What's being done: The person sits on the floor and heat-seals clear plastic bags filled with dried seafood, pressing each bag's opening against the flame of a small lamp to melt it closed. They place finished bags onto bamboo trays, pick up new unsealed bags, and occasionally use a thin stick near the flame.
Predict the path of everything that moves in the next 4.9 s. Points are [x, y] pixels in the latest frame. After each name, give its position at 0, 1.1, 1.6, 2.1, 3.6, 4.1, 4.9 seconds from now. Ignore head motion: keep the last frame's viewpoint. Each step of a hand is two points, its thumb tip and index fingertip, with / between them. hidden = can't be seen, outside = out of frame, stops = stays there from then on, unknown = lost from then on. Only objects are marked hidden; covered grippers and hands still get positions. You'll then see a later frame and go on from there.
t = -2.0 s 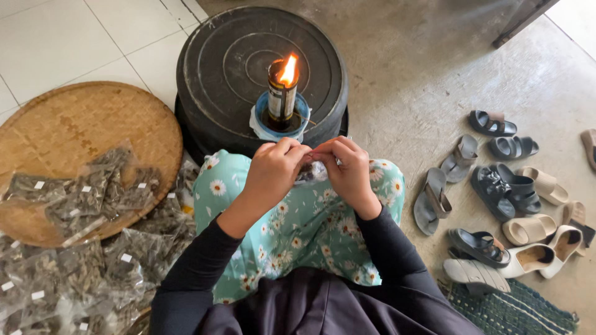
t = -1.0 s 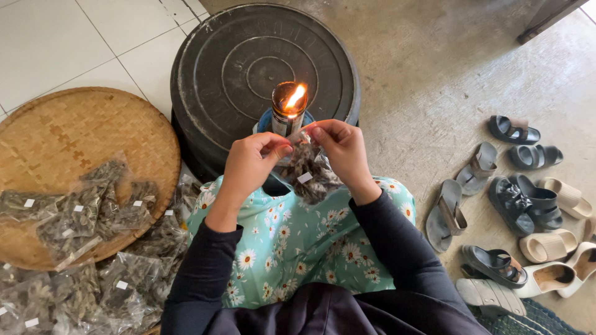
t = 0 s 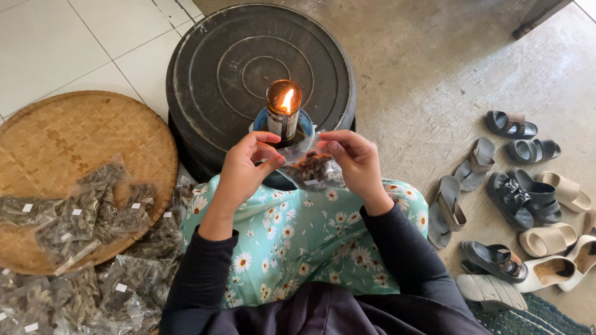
clear plastic bag of dried seafood with white label: [309, 167] [310, 213] [309, 208] [313, 206] [291, 173] stops
left hand: [286, 159]/[278, 140] [285, 213]/[292, 197] [290, 210]/[291, 191] [307, 188]/[302, 185] [277, 131]/[275, 132] [281, 124]/[280, 127] [279, 128]/[278, 135]
right hand: [331, 143]/[323, 136] [336, 206]/[334, 193] [340, 195]/[334, 192] [319, 181]/[318, 179] [297, 129]/[291, 129] [301, 122]/[295, 125] [298, 121]/[293, 124]

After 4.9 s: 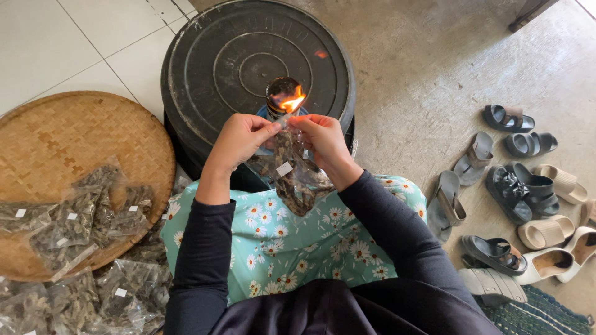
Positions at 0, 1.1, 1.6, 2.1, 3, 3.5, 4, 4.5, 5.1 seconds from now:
clear plastic bag of dried seafood with white label: [292, 168] [297, 165] [294, 172] [290, 166] [297, 185] [293, 204] [296, 210] [299, 197] [307, 197]
left hand: [278, 126]/[277, 133] [276, 128]/[282, 130] [282, 140]/[282, 129] [267, 130]/[231, 96] [267, 165]/[257, 133] [273, 191]/[254, 167] [280, 201]/[279, 182] [273, 191]/[271, 189] [302, 182]/[298, 180]
right hand: [296, 119]/[292, 122] [303, 120]/[299, 121] [301, 133]/[296, 134] [295, 137]/[291, 135] [333, 157]/[340, 148] [322, 198]/[317, 192] [319, 202]/[319, 185] [327, 182]/[323, 180] [313, 176]/[315, 175]

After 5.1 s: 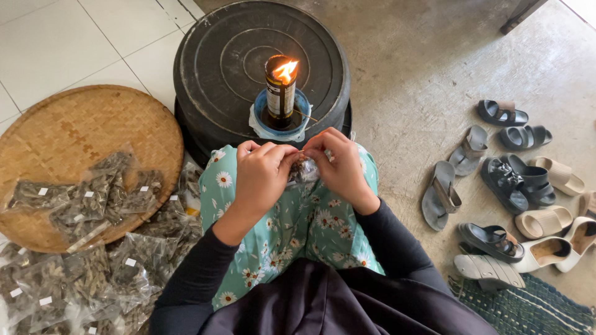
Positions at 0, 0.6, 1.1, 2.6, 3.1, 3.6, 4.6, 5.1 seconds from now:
clear plastic bag of dried seafood with white label: [303, 169] [299, 158] [294, 150] [299, 140] [300, 139] [303, 137] [299, 136] [304, 132]
left hand: [298, 154]/[295, 153] [285, 113]/[283, 114] [278, 106]/[277, 109] [278, 104]/[280, 109] [277, 103]/[280, 108] [276, 104]/[279, 109] [271, 105]/[273, 110] [277, 101]/[279, 107]
right hand: [309, 151]/[310, 150] [303, 109]/[298, 111] [297, 104]/[293, 106] [303, 94]/[303, 98] [305, 92]/[305, 97] [308, 91]/[308, 94] [305, 91]/[304, 94] [309, 86]/[310, 90]

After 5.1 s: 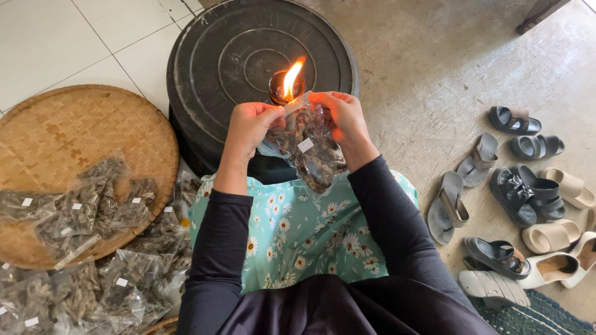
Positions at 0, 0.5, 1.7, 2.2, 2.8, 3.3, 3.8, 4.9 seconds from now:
clear plastic bag of dried seafood with white label: [308, 143] [313, 141] [319, 134] [321, 132] [325, 132] [327, 131] [333, 130] [333, 127]
right hand: [315, 94]/[316, 98] [322, 92]/[320, 95] [330, 87]/[329, 90] [334, 85]/[334, 88] [338, 86]/[337, 89] [342, 86]/[341, 88] [350, 86]/[349, 87] [352, 82]/[351, 84]

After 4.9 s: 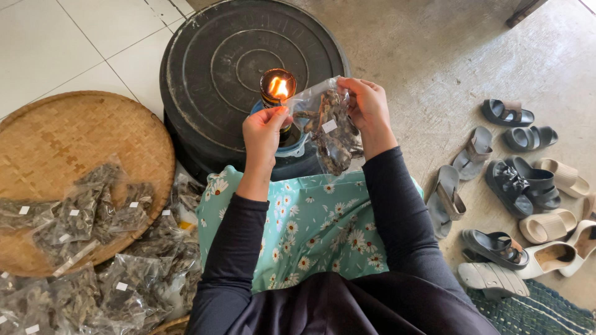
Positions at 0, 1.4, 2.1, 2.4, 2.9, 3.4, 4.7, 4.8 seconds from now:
clear plastic bag of dried seafood with white label: [327, 125] [307, 133] [299, 141] [294, 143] [288, 152] [297, 178] [318, 179] [327, 188]
left hand: [283, 110]/[286, 111] [263, 126]/[264, 124] [251, 130]/[251, 131] [245, 133]/[246, 138] [236, 137]/[238, 139] [282, 185]/[263, 163] [320, 188]/[321, 183] [324, 195]/[324, 169]
right hand: [344, 79]/[343, 81] [315, 85]/[318, 91] [305, 92]/[306, 97] [301, 95]/[302, 100] [297, 101]/[294, 106] [331, 150]/[336, 150] [333, 176]/[344, 181] [339, 173]/[346, 177]

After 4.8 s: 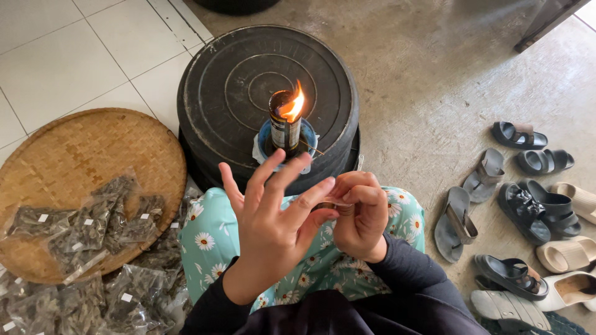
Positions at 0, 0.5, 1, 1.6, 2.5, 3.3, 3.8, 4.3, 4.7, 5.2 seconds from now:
clear plastic bag of dried seafood with white label: [330, 205] [316, 204] [317, 211] [313, 190] [317, 180] [325, 186] [298, 185] [171, 194] [173, 181] [164, 166]
left hand: [326, 212]/[327, 186] [303, 195]/[295, 199] [317, 201]/[313, 200] [303, 169]/[299, 166] [310, 170]/[296, 139] [323, 176]/[321, 164] [276, 185]/[272, 184] [149, 225]/[152, 224] [156, 193]/[145, 206] [231, 263]/[206, 281]
right hand: [342, 191]/[350, 195] [348, 183]/[350, 168] [323, 199]/[332, 192] [328, 175]/[326, 169] [326, 168]/[333, 148] [328, 176]/[338, 169] [312, 164]/[305, 161] [329, 158]/[313, 163] [257, 185]/[254, 191] [208, 215]/[203, 184]

